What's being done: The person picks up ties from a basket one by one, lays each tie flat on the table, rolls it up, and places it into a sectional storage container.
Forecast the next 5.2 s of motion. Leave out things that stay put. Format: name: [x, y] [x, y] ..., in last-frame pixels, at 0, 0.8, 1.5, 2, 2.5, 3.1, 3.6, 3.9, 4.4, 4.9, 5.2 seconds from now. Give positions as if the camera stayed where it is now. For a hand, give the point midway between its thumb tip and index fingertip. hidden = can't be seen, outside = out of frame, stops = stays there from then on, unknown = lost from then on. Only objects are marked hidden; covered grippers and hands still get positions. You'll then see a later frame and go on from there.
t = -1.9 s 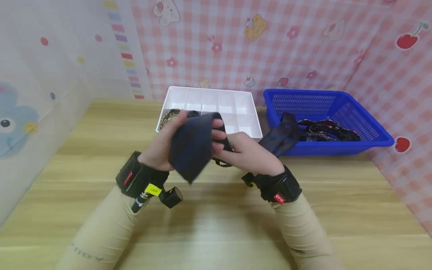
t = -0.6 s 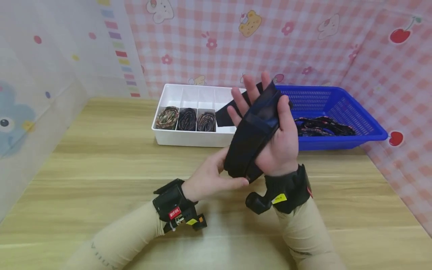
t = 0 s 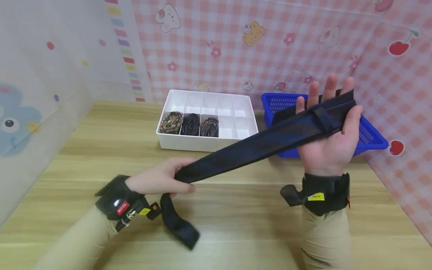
dark navy necktie: [263, 145] [250, 177] [248, 186] [237, 186] [231, 184] [242, 182] [241, 183] [263, 183] stops
left hand: [198, 180] [148, 176] [144, 183] [135, 182] [124, 181] [142, 173] [138, 169] [137, 164] [154, 154] [167, 158] [170, 161]
right hand: [346, 95] [346, 155] unknown

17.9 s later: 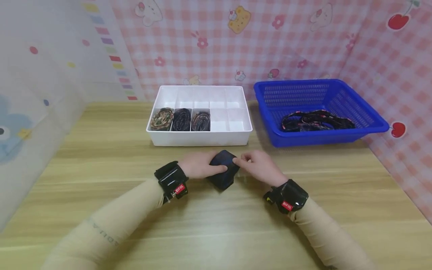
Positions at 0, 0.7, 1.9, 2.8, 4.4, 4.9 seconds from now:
dark navy necktie: [225, 170] [226, 174] [231, 174] [222, 115] [219, 122] [219, 122]
left hand: [223, 160] [222, 165] [223, 177] [218, 105] unknown
right hand: [237, 162] [230, 174] [228, 174] [265, 140] [263, 140] [288, 122]

